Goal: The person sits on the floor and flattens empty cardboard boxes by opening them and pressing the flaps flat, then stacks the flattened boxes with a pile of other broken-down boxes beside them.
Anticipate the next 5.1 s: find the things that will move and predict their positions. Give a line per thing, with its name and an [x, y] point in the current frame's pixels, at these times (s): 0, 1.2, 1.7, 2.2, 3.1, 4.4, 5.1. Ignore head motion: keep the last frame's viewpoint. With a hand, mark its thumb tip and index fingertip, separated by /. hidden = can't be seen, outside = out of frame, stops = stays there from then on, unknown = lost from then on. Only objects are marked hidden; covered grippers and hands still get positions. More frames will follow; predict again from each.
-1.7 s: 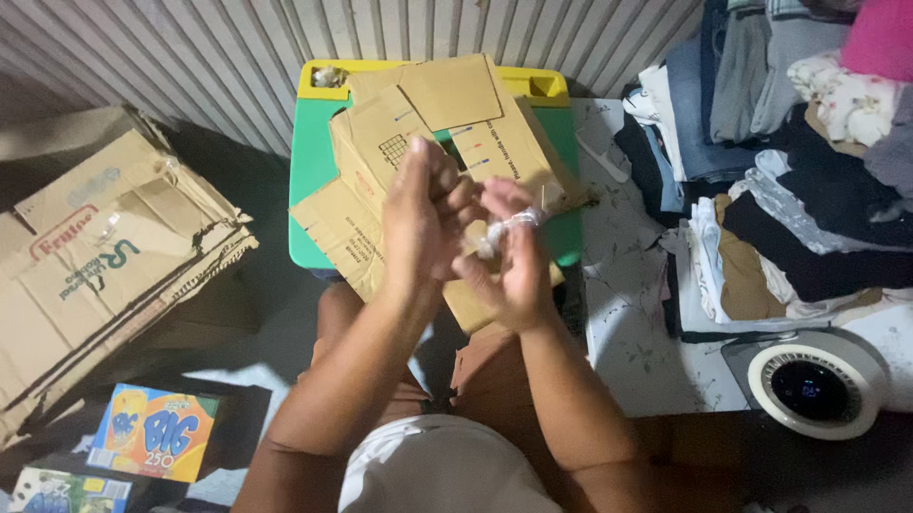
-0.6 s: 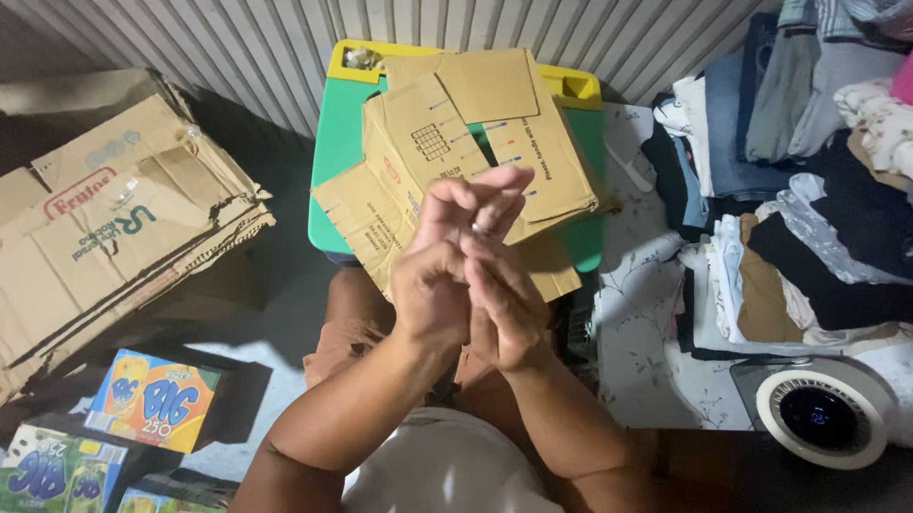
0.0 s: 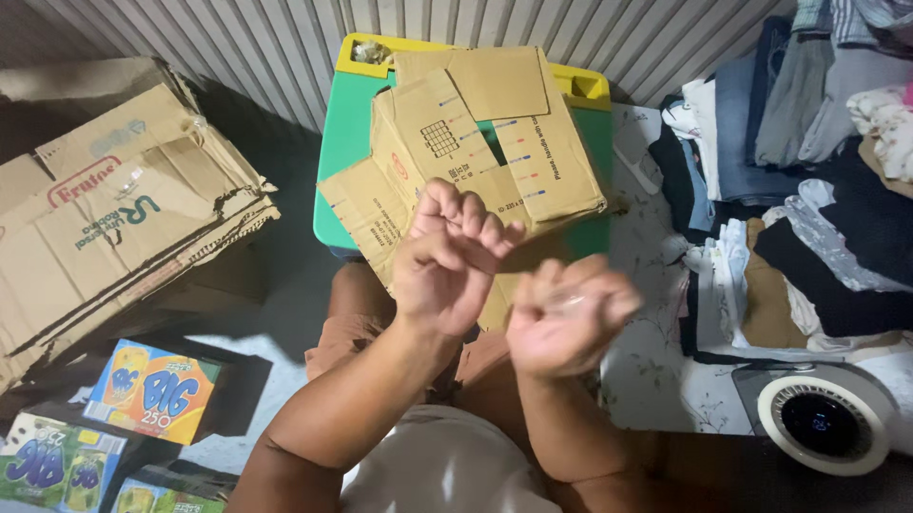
small brown cardboard box: [466, 160] [466, 160] [466, 160] [466, 160] [500, 178] [523, 175] [526, 195]
crumpled ball of clear tape: [571, 302] hidden [531, 273] hidden hidden [441, 65] [441, 65]
left hand: [460, 256]/[450, 214] [427, 215]/[495, 155] [510, 287]/[540, 244] [368, 6]/[360, 14] [472, 115]/[449, 54] [434, 200]/[424, 160] [442, 207]/[428, 163]
right hand: [593, 290]/[582, 286] [428, 387]/[432, 276] [575, 215]/[654, 166] [495, 186]/[524, 162] [607, 202]/[606, 190] [579, 217]/[611, 189] [558, 207]/[606, 170]

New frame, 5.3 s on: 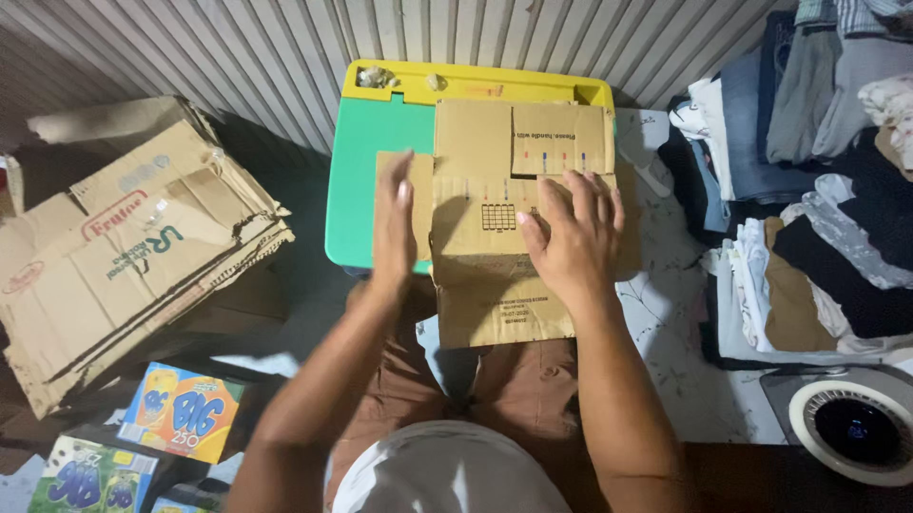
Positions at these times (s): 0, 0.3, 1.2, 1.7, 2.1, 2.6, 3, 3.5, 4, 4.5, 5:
small brown cardboard box: [516, 202] [518, 202] [522, 195] [529, 183] [526, 173] [539, 171] [526, 172] [517, 200] [528, 201] [537, 195] [500, 198]
left hand: [414, 184]/[412, 149] [522, 177]/[536, 151] [531, 176]/[517, 159] [510, 142]/[493, 141] [508, 125]/[491, 137] [510, 116]/[500, 141] [389, 90]/[439, 118] [399, 178]/[406, 178] [447, 194]/[433, 145] [484, 99]/[461, 74] [452, 235]/[425, 204]
right hand: [523, 214]/[547, 181] [524, 215]/[546, 189] [529, 214]/[549, 187] [532, 214]/[550, 172] [532, 214]/[547, 170] [540, 214]/[554, 170] [540, 213]/[552, 167] [524, 221]/[538, 180] [538, 236]/[566, 206] [480, 313]/[527, 260] [552, 266]/[595, 205]

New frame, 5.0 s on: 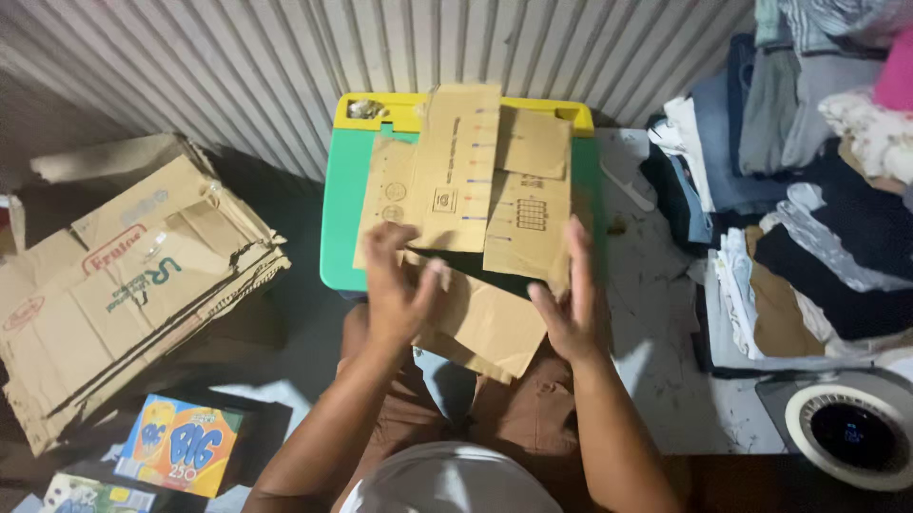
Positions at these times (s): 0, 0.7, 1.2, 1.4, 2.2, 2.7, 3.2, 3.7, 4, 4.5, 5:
small brown cardboard box: [478, 228] [477, 226] [479, 229] [480, 227] [477, 225] [478, 228] [478, 229] [479, 232] [494, 256] [488, 251] [481, 220]
left hand: [437, 262]/[410, 232] [456, 268]/[424, 233] [494, 224]/[504, 197] [492, 223]/[495, 199] [435, 188]/[439, 167] [395, 243]/[397, 221] [435, 146]/[412, 107] [426, 112]/[430, 107] [420, 179]/[421, 170] [380, 217]/[389, 212] [409, 266]/[400, 253]
right hand: [535, 289]/[573, 229] [500, 300]/[539, 242] [510, 299]/[530, 244] [520, 234]/[545, 213] [515, 212]/[511, 195] [493, 211]/[516, 166] [488, 213]/[519, 166] [491, 366]/[494, 343] [509, 329]/[551, 280] [531, 318]/[550, 294] [582, 209]/[586, 200]

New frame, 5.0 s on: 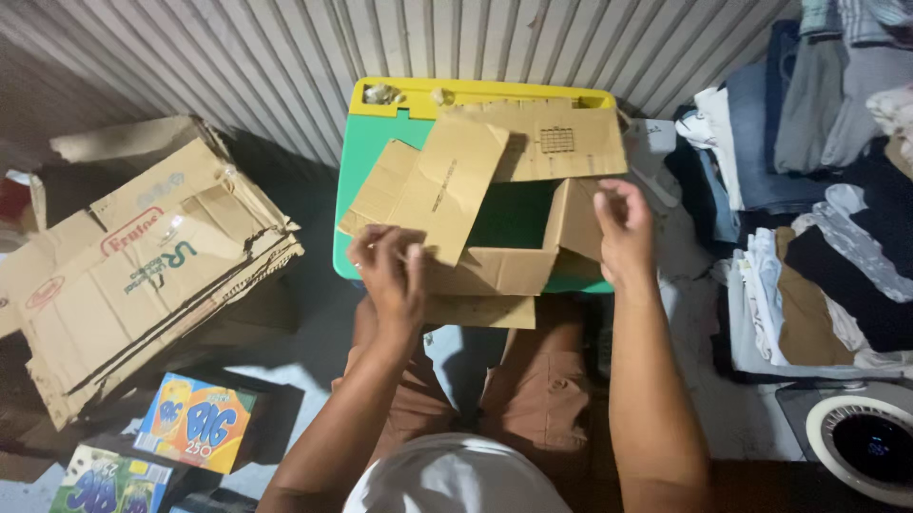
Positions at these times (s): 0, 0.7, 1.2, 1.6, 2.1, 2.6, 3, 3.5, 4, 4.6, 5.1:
small brown cardboard box: [492, 207] [506, 193] [504, 195] [504, 197] [505, 196] [506, 192] [505, 188] [496, 188] [500, 186] [508, 188] [517, 198]
round white appliance with black display: [865, 443] [865, 443] [865, 443] [865, 443] [865, 443] [865, 443] [865, 443] [865, 443] [865, 443] [865, 443] [874, 424]
left hand: [417, 254]/[409, 240] [477, 231]/[441, 188] [489, 228]/[467, 167] [490, 219]/[463, 157] [492, 218]/[465, 150] [492, 216]/[463, 147] [492, 211]/[465, 145] [489, 207]/[462, 143] [490, 209]/[462, 144] [490, 213]/[467, 146] [496, 210]/[480, 148]
right hand: [599, 197]/[603, 188] [608, 187]/[646, 162] [493, 223]/[505, 214] [507, 221]/[508, 212] [511, 212]/[508, 208] [510, 217]/[506, 210] [514, 211]/[512, 202] [517, 206]/[513, 198] [516, 202]/[512, 198] [703, 244]/[688, 236] [871, 414]/outside

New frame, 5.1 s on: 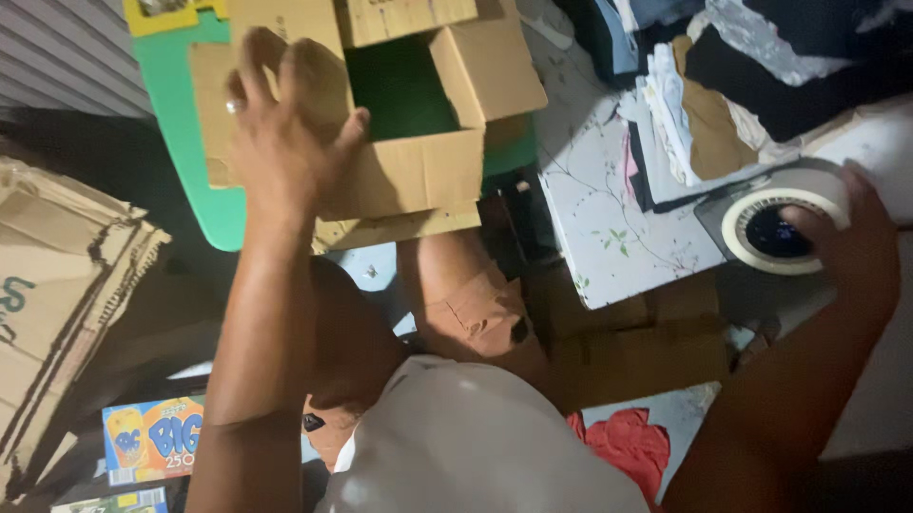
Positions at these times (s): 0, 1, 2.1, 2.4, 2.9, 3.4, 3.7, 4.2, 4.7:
small brown cardboard box: [378, 100] [377, 107] [350, 110] [344, 107] [336, 104] [351, 94] [349, 94] [340, 98] [308, 97]
round white appliance with black display: [787, 224] [696, 243] hidden hidden hidden hidden hidden hidden hidden
left hand: [360, 123]/[302, 45] [363, 124]/[306, 46] [342, 125]/[272, 55] [342, 136]/[268, 58] [330, 134]/[257, 59] [339, 125]/[272, 50] [337, 126]/[271, 51] [340, 130]/[268, 50] [87, 105]/[99, 60]
right hand: [784, 215]/[839, 180] [707, 236]/[753, 213] [428, 229]/[426, 195] [423, 214]/[418, 186] [425, 213]/[419, 189] [448, 225]/[436, 205] [495, 230]/[486, 209] [391, 82]/[398, 42] [375, 105]/[373, 59]

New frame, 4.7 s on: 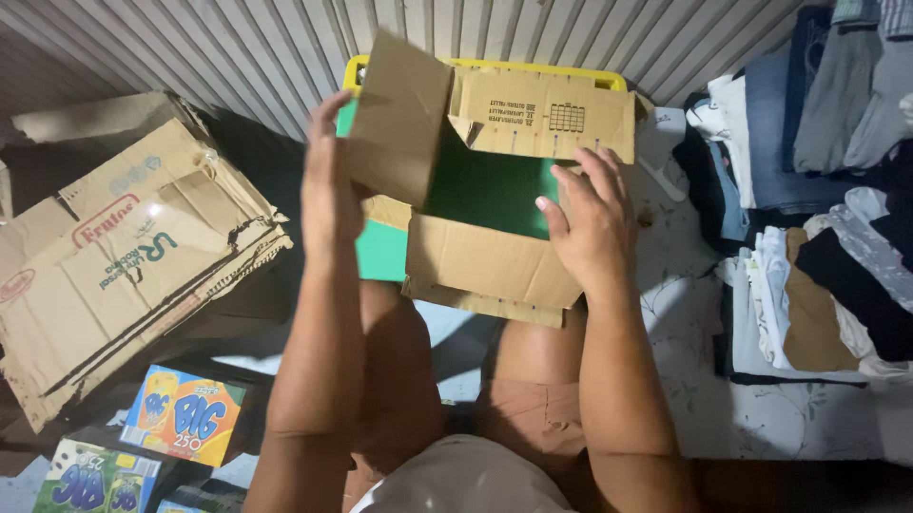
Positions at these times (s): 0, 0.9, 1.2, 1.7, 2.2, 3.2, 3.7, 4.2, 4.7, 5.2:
small brown cardboard box: [492, 182] [508, 192] [508, 192] [511, 192] [516, 186] [518, 198] [520, 210] [523, 197] [532, 212] [539, 197]
left hand: [338, 142]/[355, 112] [425, 197]/[419, 147] [443, 145]/[472, 96] [449, 126]/[453, 109] [463, 58]/[467, 47] [437, 112]/[428, 104] [438, 127]/[427, 123] [379, 160]/[380, 135] [467, 209]/[469, 193] [498, 258]/[494, 232]
right hand: [541, 203]/[555, 171] [528, 213]/[546, 181] [527, 214]/[543, 180] [528, 214]/[543, 182] [501, 278]/[521, 238] [566, 247]/[585, 232] [559, 255]/[580, 228] [668, 265]/[663, 240] [568, 245]/[582, 199] [507, 271]/[521, 223]

